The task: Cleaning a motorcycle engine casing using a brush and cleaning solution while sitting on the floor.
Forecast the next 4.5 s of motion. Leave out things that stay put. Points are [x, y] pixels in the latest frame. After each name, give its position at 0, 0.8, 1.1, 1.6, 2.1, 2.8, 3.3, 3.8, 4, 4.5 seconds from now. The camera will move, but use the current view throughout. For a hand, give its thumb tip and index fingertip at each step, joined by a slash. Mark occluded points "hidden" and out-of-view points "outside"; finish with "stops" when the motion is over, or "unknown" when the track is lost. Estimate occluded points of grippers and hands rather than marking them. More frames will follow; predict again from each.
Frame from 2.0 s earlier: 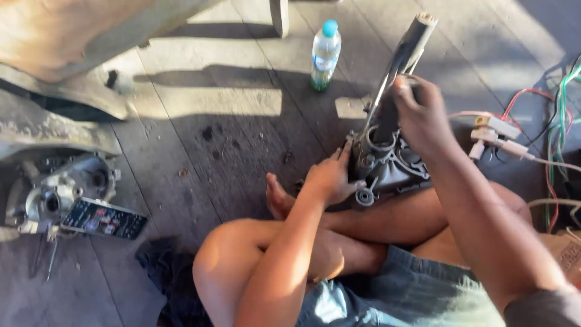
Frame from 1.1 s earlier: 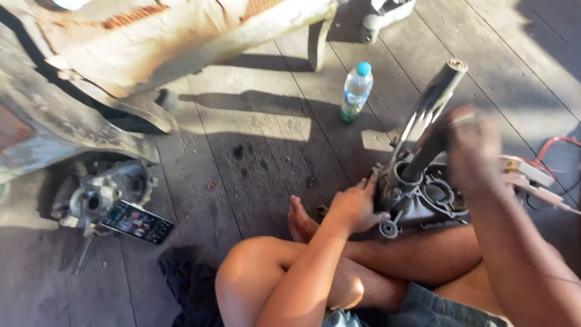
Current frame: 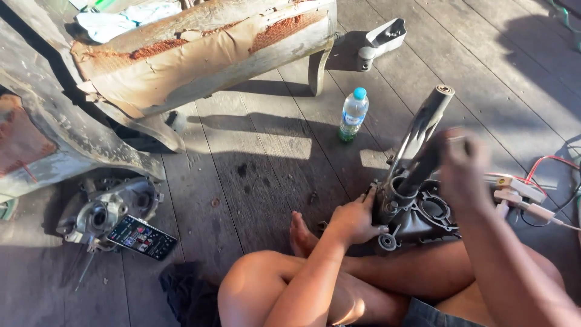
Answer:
long flat metal file: [428, 162] [436, 163] [416, 165] [414, 159] [414, 163] [423, 150] [438, 164] [430, 162] [421, 166] [413, 160]
right hand: [444, 135]/[439, 137] [472, 131]/[458, 140] [419, 147]/[417, 148] [423, 127]/[420, 134] [424, 136]/[415, 136] [449, 107]/[432, 111] [473, 124]/[455, 134] [436, 129]/[428, 130] [431, 131]/[423, 139] [402, 159]/[408, 141]

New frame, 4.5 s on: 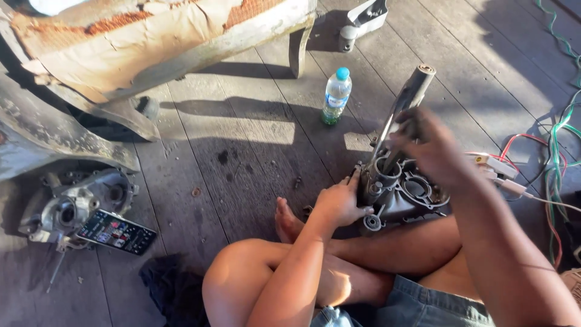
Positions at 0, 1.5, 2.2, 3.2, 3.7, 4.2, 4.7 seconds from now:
long flat metal file: [400, 141] [395, 130] [413, 127] [424, 153] [408, 146] [443, 144] [446, 146]
right hand: [390, 140]/[395, 121] [398, 89]/[398, 95] [434, 82]/[438, 88] [430, 136]/[458, 111] [403, 142]/[411, 115] [464, 129]/[475, 107] [489, 113]/[483, 118]

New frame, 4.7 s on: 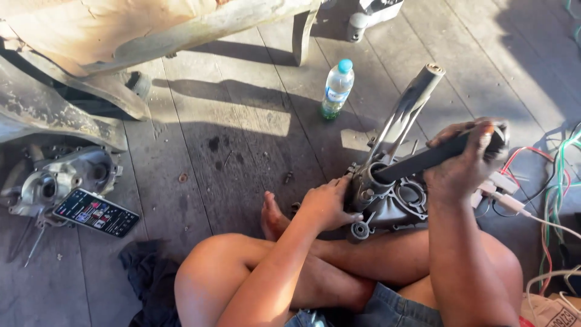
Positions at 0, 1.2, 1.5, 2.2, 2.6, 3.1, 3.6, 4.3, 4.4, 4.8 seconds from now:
long flat metal file: [438, 154] [396, 137] [394, 144] [403, 141] [416, 134] [408, 133] [426, 129] [418, 127] [436, 132] [359, 180]
left hand: [357, 219]/[345, 174] [362, 216]/[349, 172] [363, 217]/[350, 171] [364, 217]/[351, 172] [365, 217]/[352, 173] [366, 218]/[352, 173] [365, 218]/[351, 173] [368, 220]/[352, 175] stops
right hand: [486, 123]/[479, 128] [415, 96]/[420, 101] [404, 114]/[408, 111] [432, 97]/[439, 99] [452, 82]/[479, 74] [430, 88]/[442, 88] [475, 69]/[478, 81] [452, 67]/[459, 67] [523, 70]/[498, 88] [352, 204]/[345, 214]

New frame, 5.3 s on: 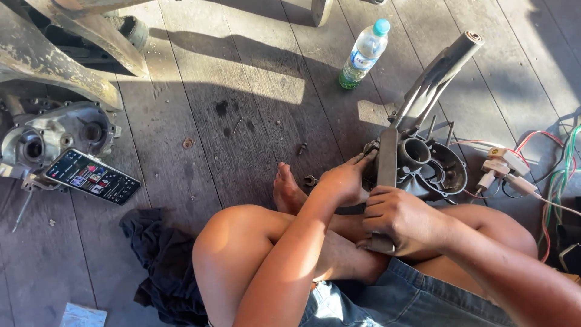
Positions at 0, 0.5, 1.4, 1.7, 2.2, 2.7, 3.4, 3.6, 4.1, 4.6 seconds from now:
long flat metal file: [387, 182] [388, 167] [378, 179] [382, 159] [376, 214] [456, 216] [411, 209] [415, 202] [405, 201] [431, 198]
engine casing with long arm: [416, 162] [415, 162] [412, 162] [410, 163] [409, 161] [404, 162] [403, 164] [404, 166] [401, 163] [401, 159]
left hand: [369, 195]/[374, 154] [372, 196]/[371, 154] [357, 183]/[369, 157] [352, 187]/[364, 160] [360, 189]/[367, 153] [369, 202]/[363, 155] [371, 201]/[362, 157] [368, 201]/[364, 157] [355, 195]/[361, 155] [371, 196]/[361, 152]
right hand: [361, 239]/[376, 237] [365, 222]/[380, 219] [343, 241]/[356, 231] [343, 201]/[351, 200] [350, 268]/[345, 251] [439, 250]/[444, 250] [362, 270]/[378, 254] [364, 248]/[381, 241] [342, 255]/[360, 235] [386, 246]/[396, 232]

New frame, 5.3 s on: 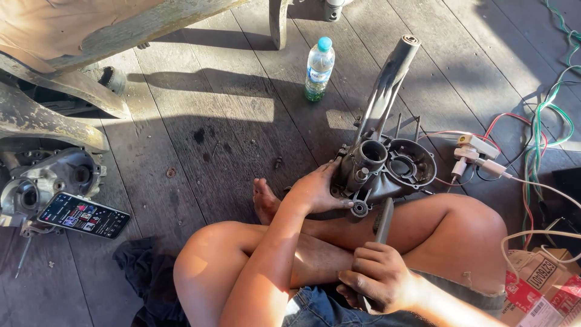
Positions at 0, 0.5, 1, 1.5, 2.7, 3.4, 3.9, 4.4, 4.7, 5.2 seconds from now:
long flat metal file: [379, 245] [381, 242] [417, 206] [388, 181] [406, 188] [408, 188] stops
left hand: [348, 207]/[337, 158] [343, 203]/[340, 164] [342, 208]/[339, 186] [348, 210]/[341, 187] [332, 201]/[329, 187] [331, 194]/[330, 178] [338, 191]/[336, 154] [344, 201]/[344, 163] [340, 187]/[340, 163] [342, 186]/[343, 165]
right hand: [339, 281]/[340, 276] [348, 278]/[346, 268] [396, 192]/[396, 186] [364, 176]/[363, 159] [360, 182]/[359, 162] [361, 182]/[360, 157] [360, 185]/[357, 157] [357, 187]/[364, 149] [360, 188]/[365, 149] [363, 188]/[363, 160]

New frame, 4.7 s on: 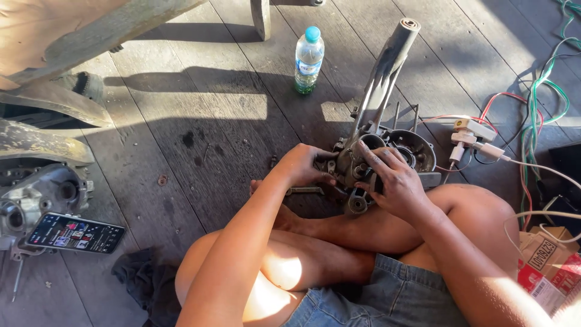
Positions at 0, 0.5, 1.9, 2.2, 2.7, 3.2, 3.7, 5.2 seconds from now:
long flat metal file: [407, 182] [409, 183] [355, 187] [372, 192] [377, 182] [385, 192] [382, 188] [381, 89]
engine casing with long arm: [374, 155] [375, 157] [380, 155] [361, 147] [347, 138] [360, 147] stops
left hand: [336, 183]/[335, 158] [337, 182]/[338, 159] [339, 180]/[338, 159] [321, 179]/[322, 156] [318, 175]/[311, 148] [331, 185]/[322, 165] [325, 189]/[317, 177] [335, 188]/[325, 149]
right hand: [356, 183]/[359, 144] [359, 184]/[357, 155] [293, 237]/[297, 225] [319, 226]/[312, 217] [338, 180]/[344, 174] [350, 186]/[355, 179] [347, 185]/[351, 176] [393, 43]/[387, 43]

